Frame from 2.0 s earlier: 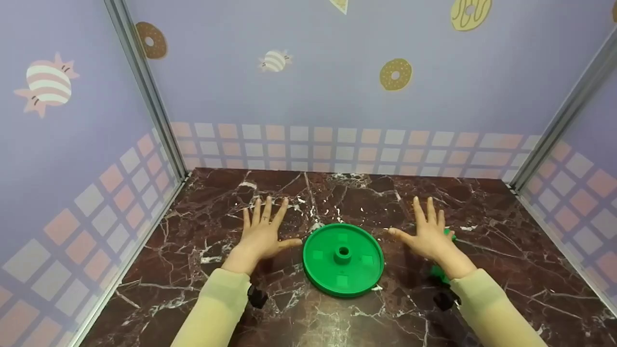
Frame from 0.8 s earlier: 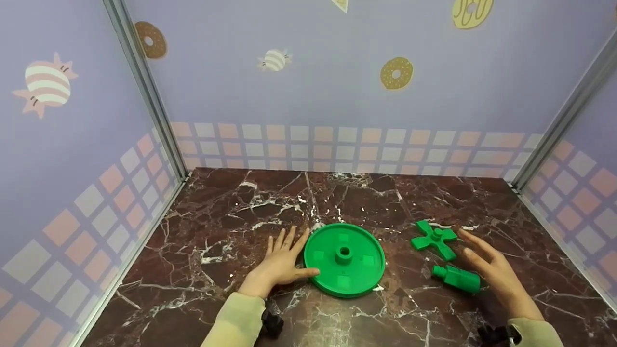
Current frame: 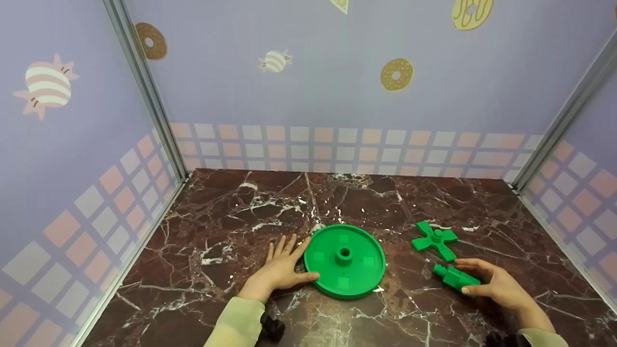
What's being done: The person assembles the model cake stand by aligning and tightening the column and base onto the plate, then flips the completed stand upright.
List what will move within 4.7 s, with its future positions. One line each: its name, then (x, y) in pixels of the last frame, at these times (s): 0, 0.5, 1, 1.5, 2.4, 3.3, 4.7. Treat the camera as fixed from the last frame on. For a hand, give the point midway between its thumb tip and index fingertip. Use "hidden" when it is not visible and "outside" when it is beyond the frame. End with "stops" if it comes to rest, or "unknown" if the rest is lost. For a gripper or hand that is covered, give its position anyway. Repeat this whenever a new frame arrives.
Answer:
green column: (458, 279) (458, 279) (458, 273) (449, 260) (407, 245) (378, 232) (347, 238)
right hand: (454, 269) (454, 273) (454, 269) (446, 256) (407, 240) (377, 223) (344, 228)

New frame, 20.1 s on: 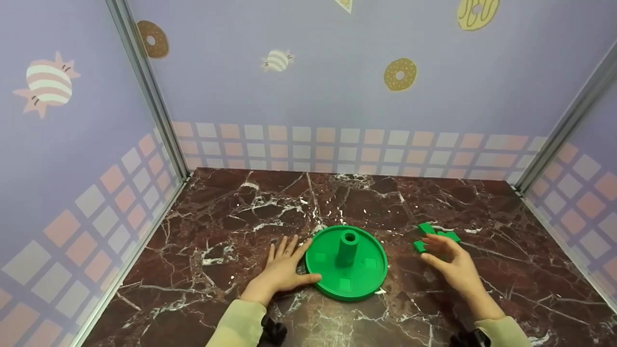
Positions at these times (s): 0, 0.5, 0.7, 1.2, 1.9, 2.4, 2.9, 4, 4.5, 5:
green cross-shaped base: (437, 234) (437, 234) (437, 234) (438, 241) (430, 238) (418, 233) (412, 227) (382, 212) (361, 218) (353, 224)
right hand: (419, 240) (445, 239) (446, 242) (440, 248) (436, 244) (427, 237) (426, 231) (396, 212) (376, 211) (367, 216)

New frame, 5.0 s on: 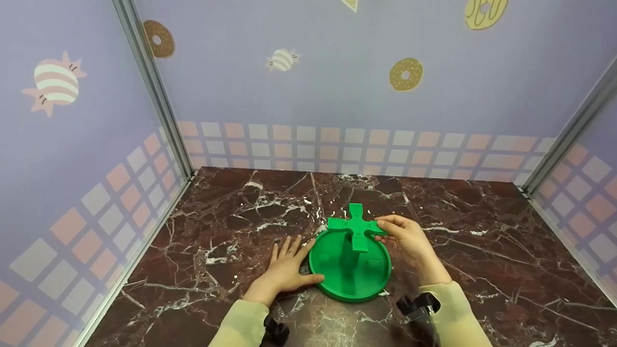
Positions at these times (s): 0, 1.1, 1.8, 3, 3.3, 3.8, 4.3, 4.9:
right hand: (371, 217) (367, 225) (368, 232) (369, 235) (370, 219) (371, 223) (369, 232) (368, 243)

